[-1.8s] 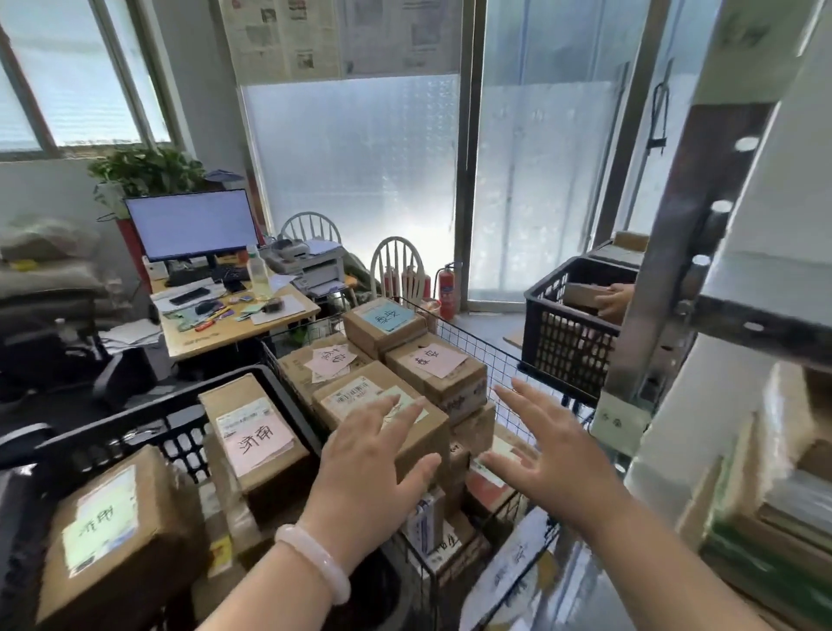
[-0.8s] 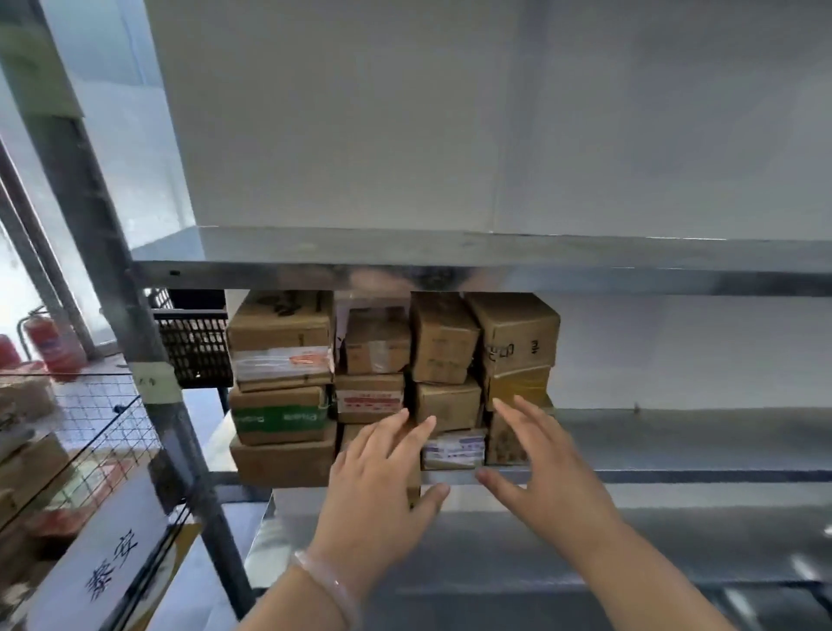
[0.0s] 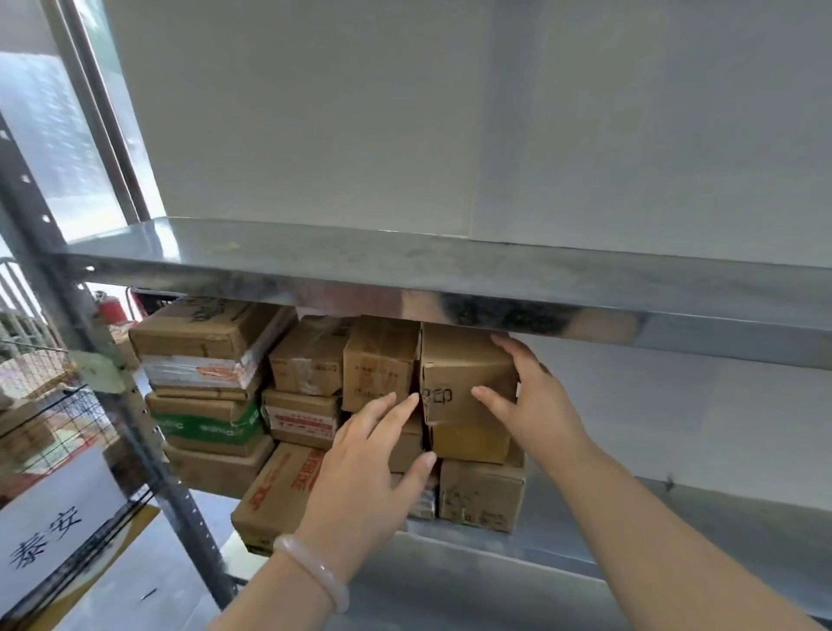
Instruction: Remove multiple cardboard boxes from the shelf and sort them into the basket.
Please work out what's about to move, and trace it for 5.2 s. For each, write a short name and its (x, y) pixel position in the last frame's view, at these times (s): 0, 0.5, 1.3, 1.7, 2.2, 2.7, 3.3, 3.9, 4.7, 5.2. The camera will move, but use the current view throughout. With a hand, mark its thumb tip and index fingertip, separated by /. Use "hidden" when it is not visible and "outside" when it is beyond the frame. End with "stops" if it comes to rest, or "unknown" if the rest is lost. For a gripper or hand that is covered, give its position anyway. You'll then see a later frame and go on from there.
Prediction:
cardboard box with black print and pink note: (465, 373) (471, 438) (170, 469) (18, 507) outside outside outside outside stops
left hand: (433, 450)/(415, 385) (442, 458)/(404, 394) (93, 522)/(117, 444) outside outside unknown
right hand: (473, 388)/(493, 333) (476, 549)/(515, 458) (126, 546)/(227, 419) outside outside outside outside outside outside (249, 475)/(295, 392)

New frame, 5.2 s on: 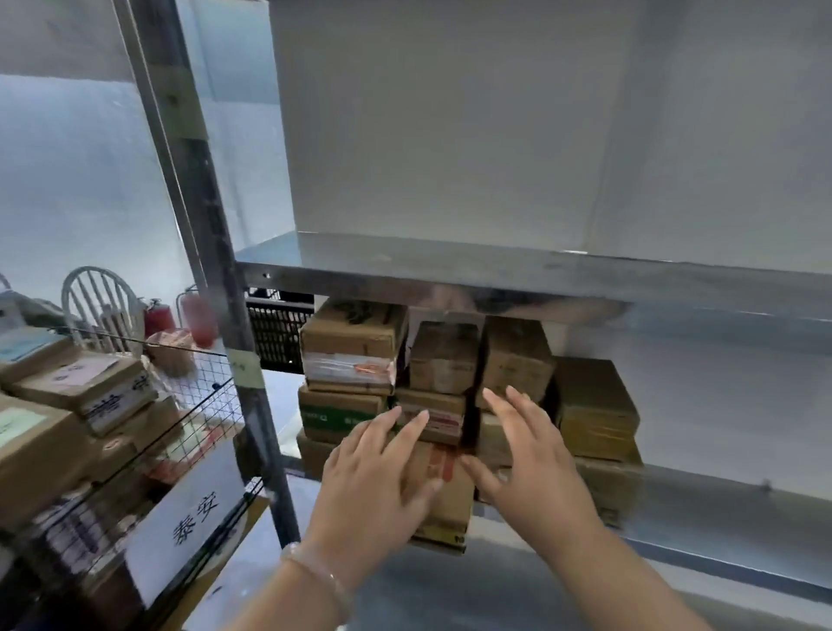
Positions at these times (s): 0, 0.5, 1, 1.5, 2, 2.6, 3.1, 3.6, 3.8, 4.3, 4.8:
cardboard box with yellow tape: (595, 406) (594, 392) (627, 417) (618, 430) (431, 437) (292, 462) (176, 500) outside outside outside outside
left hand: (440, 475)/(421, 401) (553, 440)/(537, 386) (587, 456)/(573, 400) (591, 458)/(545, 394) (467, 468)/(387, 411) (261, 493)/(251, 476) (124, 582)/(27, 564) outside outside outside outside
right hand: (462, 452)/(489, 383) (568, 413)/(596, 380) (621, 446)/(637, 407) (672, 489)/(703, 421) (435, 549)/(470, 414) (337, 536)/(338, 432) (221, 587)/(216, 474) outside outside outside outside

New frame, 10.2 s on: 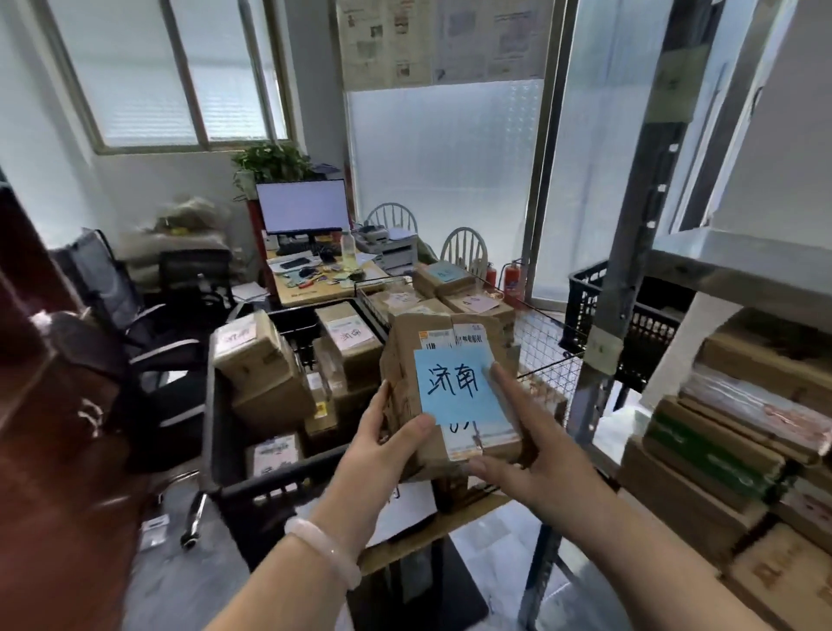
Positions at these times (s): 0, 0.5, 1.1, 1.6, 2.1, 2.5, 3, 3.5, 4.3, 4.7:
cartoon-printed cardboard box with blue note: (452, 393) (274, 387) (262, 426) (269, 421) stops
narrow cardboard box with blue note: outside outside outside outside outside outside outside outside outside (771, 482)
left hand: (434, 420)/(391, 375) (201, 365)/(224, 361) (168, 390)/(170, 371) (269, 398)/(261, 360) (582, 446)/(578, 374) outside outside outside outside (793, 533)/(738, 441)
right hand: (466, 472)/(490, 367) (278, 393)/(283, 353) (253, 442)/(268, 402) (271, 417)/(285, 370) (577, 472)/(622, 396) outside outside outside outside (758, 594)/outside

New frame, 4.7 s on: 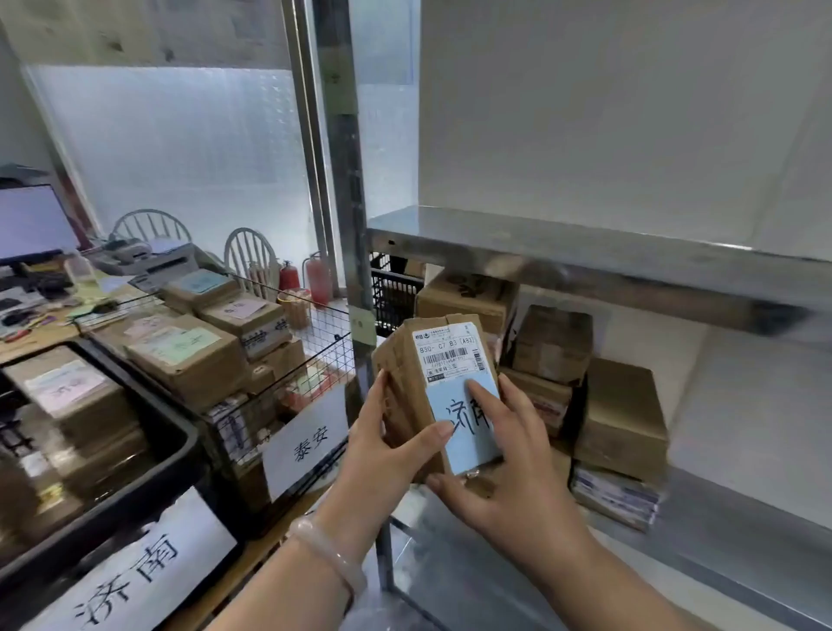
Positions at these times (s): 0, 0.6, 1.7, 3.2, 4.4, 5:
narrow cardboard box with blue note: (439, 397) (83, 430) (15, 512) (61, 548) stops
plain cardboard box with pink note: (623, 419) (623, 419) (623, 419) (623, 419) (623, 419) (633, 404)
left hand: (451, 429)/(415, 374) (23, 482)/outside outside outside (516, 445)/(512, 379) (595, 441)/(577, 396)
right hand: (426, 489)/(468, 386) (55, 517)/(79, 408) outside/(17, 505) outside/(8, 466) (556, 441)/(602, 389) (604, 427)/(635, 389)

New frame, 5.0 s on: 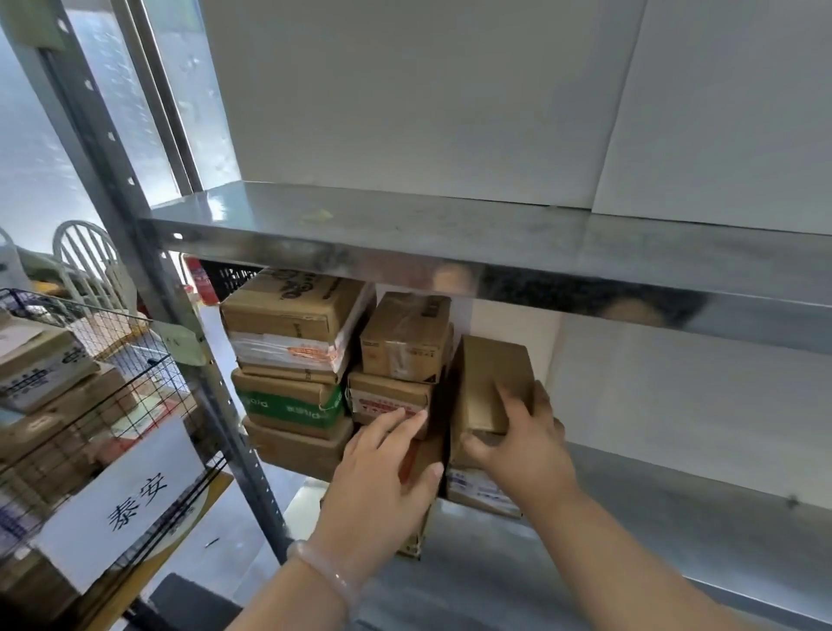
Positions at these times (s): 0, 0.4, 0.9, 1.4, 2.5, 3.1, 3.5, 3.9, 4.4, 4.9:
plain cardboard box with pink note: (494, 397) (499, 429) (420, 452) (239, 471) outside outside outside outside hidden hidden
left hand: (441, 461)/(426, 405) (498, 462)/(448, 383) (375, 471)/(371, 419) (265, 494)/(233, 420) outside outside outside outside (156, 474)/(145, 383) (406, 486)/(401, 409)
right hand: (463, 432)/(498, 378) (472, 542)/(522, 422) (445, 525)/(494, 422) (259, 566)/(318, 412) outside outside outside outside (142, 485)/(197, 380) (467, 472)/(513, 426)

